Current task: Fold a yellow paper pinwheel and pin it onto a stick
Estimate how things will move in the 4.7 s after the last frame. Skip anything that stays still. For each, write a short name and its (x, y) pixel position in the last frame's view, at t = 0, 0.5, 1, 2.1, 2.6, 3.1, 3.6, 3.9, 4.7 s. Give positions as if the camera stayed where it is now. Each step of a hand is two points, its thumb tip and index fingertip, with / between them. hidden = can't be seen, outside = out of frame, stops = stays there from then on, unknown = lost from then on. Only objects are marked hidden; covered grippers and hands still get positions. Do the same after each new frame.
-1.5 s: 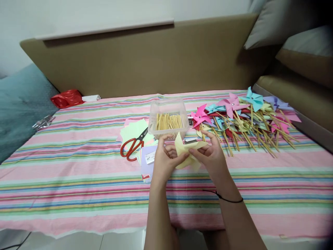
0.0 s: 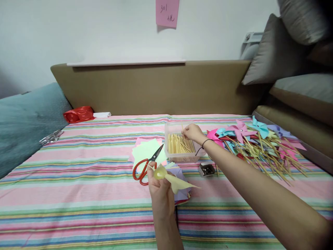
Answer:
yellow paper pinwheel: (172, 181) (205, 182) (211, 178) (214, 182) (214, 184) (195, 160) (201, 157) (203, 156) (204, 153)
wooden stick: hidden (212, 167) hidden hidden (226, 181) (211, 182) (215, 181) (216, 180) (217, 176)
left hand: (167, 174)/(155, 164) (204, 177)/(184, 158) (210, 172)/(191, 156) (213, 171)/(185, 151) (211, 170)/(186, 153) (198, 160)/(174, 157) (194, 159)/(178, 157) (201, 161)/(184, 157) (211, 164)/(193, 157)
right hand: (180, 132)/(181, 136) (218, 172)/(212, 173) (225, 181)/(219, 178) (226, 182)/(223, 180) (224, 182)/(222, 181) (218, 193)/(215, 193) (220, 192)/(216, 191) (220, 192)/(216, 189) (222, 187)/(217, 184)

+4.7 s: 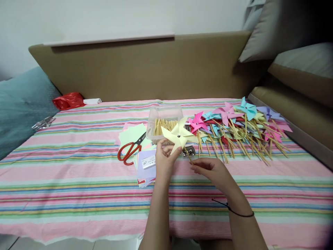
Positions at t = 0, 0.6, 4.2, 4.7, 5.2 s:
yellow paper pinwheel: (179, 136) (231, 105) (212, 115) stops
wooden stick: (189, 157) (231, 129) hidden hidden hidden
left hand: (182, 146)/(168, 140) (189, 146)/(183, 152) unknown
right hand: (191, 166)/(189, 164) (229, 140)/(226, 139) outside outside (193, 211)/(188, 210)

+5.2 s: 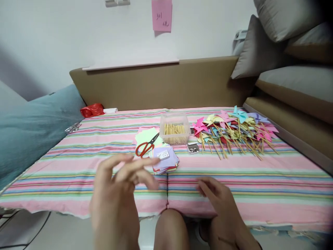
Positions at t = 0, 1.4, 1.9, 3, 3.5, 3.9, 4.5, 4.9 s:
lavender paper square: (165, 158) (166, 158) (165, 157) (191, 148) (197, 142) (201, 143) (207, 139) (197, 149)
small white labeled box: (163, 155) (163, 156) (155, 153) hidden (165, 151) stops
left hand: (128, 158)/(130, 155) (164, 160)/(162, 155) (159, 155)/(156, 152) (178, 158)/(177, 153) unknown
right hand: (198, 181)/(195, 183) (174, 158)/(173, 151) (171, 157)/(174, 160) (197, 147)/(195, 145) (202, 146)/(199, 143) (206, 145)/(202, 142) (212, 145)/(215, 146) (206, 155)/(209, 155)

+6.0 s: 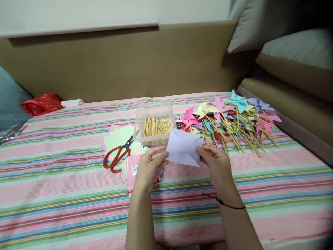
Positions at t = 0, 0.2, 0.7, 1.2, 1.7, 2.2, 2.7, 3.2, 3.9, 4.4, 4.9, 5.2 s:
lavender paper square: (184, 147) (184, 149) (177, 154) (175, 154) (178, 156) (179, 156) (175, 155) (176, 156) (176, 156) (176, 156) (174, 153) (174, 153)
left hand: (171, 151)/(168, 148) (163, 144)/(168, 147) (178, 154)/(172, 147) (176, 154)/(169, 148) (179, 155)/(172, 150) (181, 156)/(174, 149) (175, 155)/(167, 149) (178, 157)/(172, 150) (178, 157)/(171, 150) (180, 156)/(173, 148) (176, 153)/(168, 145) (175, 152)/(167, 145)
right hand: (196, 147)/(197, 148) (195, 148)/(196, 150) (192, 150)/(198, 149) (191, 161)/(188, 146) (187, 158)/(187, 161) (184, 155)/(186, 157) (186, 163)/(185, 162) (184, 155)/(186, 158) (182, 155)/(187, 159) (179, 157)/(185, 157) (180, 154)/(189, 142) (181, 153)/(189, 141)

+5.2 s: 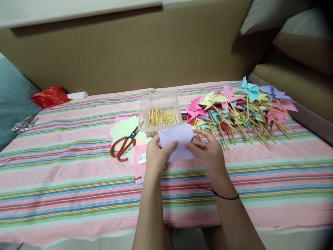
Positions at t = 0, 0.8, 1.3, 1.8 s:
right hand: (186, 142)/(193, 131) (192, 138)/(199, 132) stops

